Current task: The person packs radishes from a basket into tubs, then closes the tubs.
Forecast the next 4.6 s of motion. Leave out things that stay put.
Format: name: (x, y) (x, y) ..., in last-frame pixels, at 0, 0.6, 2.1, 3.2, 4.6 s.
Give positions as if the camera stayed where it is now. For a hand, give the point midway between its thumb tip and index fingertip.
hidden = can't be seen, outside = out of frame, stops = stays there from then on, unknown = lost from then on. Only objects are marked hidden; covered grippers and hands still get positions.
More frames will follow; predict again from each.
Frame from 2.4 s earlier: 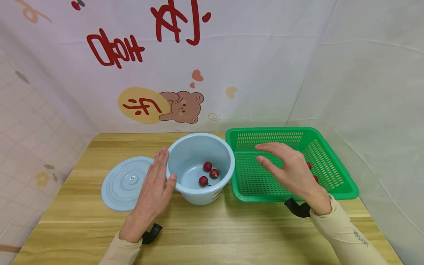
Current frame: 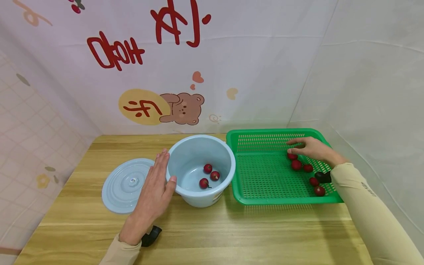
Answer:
red radish: (292, 156) hidden (288, 155) (284, 143) (265, 147)
right hand: (289, 148) (288, 153) (288, 154) (285, 141) (268, 146)

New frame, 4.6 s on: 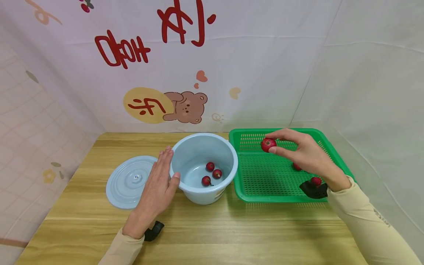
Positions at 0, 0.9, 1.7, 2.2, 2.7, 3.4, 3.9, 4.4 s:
red radish: (268, 144) (238, 153) (213, 164) (209, 168) (192, 178) stops
right hand: (270, 144) (239, 154) (213, 166) (205, 172) (206, 174) (238, 167) (270, 152) (286, 143)

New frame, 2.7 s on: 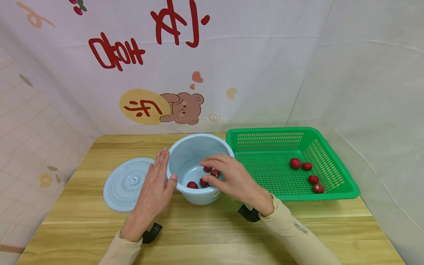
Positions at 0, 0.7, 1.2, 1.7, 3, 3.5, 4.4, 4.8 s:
right hand: (202, 175) (234, 167) (266, 152) (282, 142) (291, 148) (292, 155) (293, 163) (293, 164)

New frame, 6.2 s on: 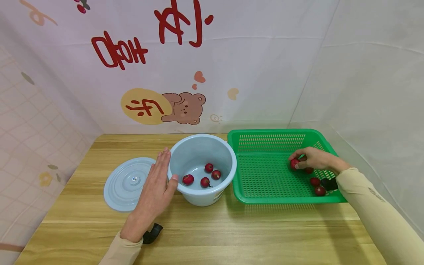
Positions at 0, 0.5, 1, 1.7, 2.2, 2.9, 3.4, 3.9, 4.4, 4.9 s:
red radish: (295, 164) (295, 154) (295, 148) (288, 146) (279, 147) (257, 154) (235, 159) (216, 164) (207, 169) (201, 185)
right hand: (294, 165) (296, 152) (297, 145) (290, 144) (282, 144) (258, 155) (236, 161) (214, 167) (204, 171) (205, 171)

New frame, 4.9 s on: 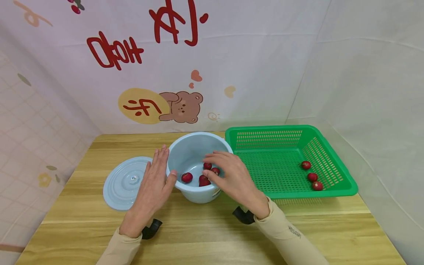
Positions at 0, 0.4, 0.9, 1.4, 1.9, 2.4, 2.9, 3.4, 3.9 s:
right hand: (203, 169) (225, 170) (262, 166) (292, 161) (302, 158) (302, 161) (301, 170) (302, 170) (309, 154)

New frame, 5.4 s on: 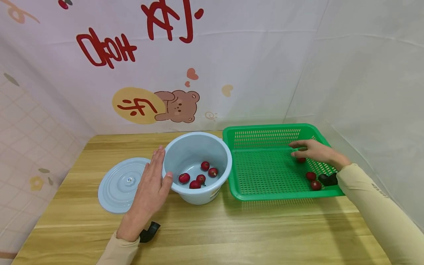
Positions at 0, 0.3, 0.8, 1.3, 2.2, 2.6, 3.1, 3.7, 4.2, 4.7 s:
red radish: (301, 159) (301, 159) (297, 165) (296, 166) (295, 168) (292, 167) (292, 161) (288, 149) (274, 152) (251, 155)
right hand: (291, 151) (292, 153) (295, 162) (295, 164) (295, 167) (295, 165) (297, 159) (297, 147) (285, 148) (265, 153)

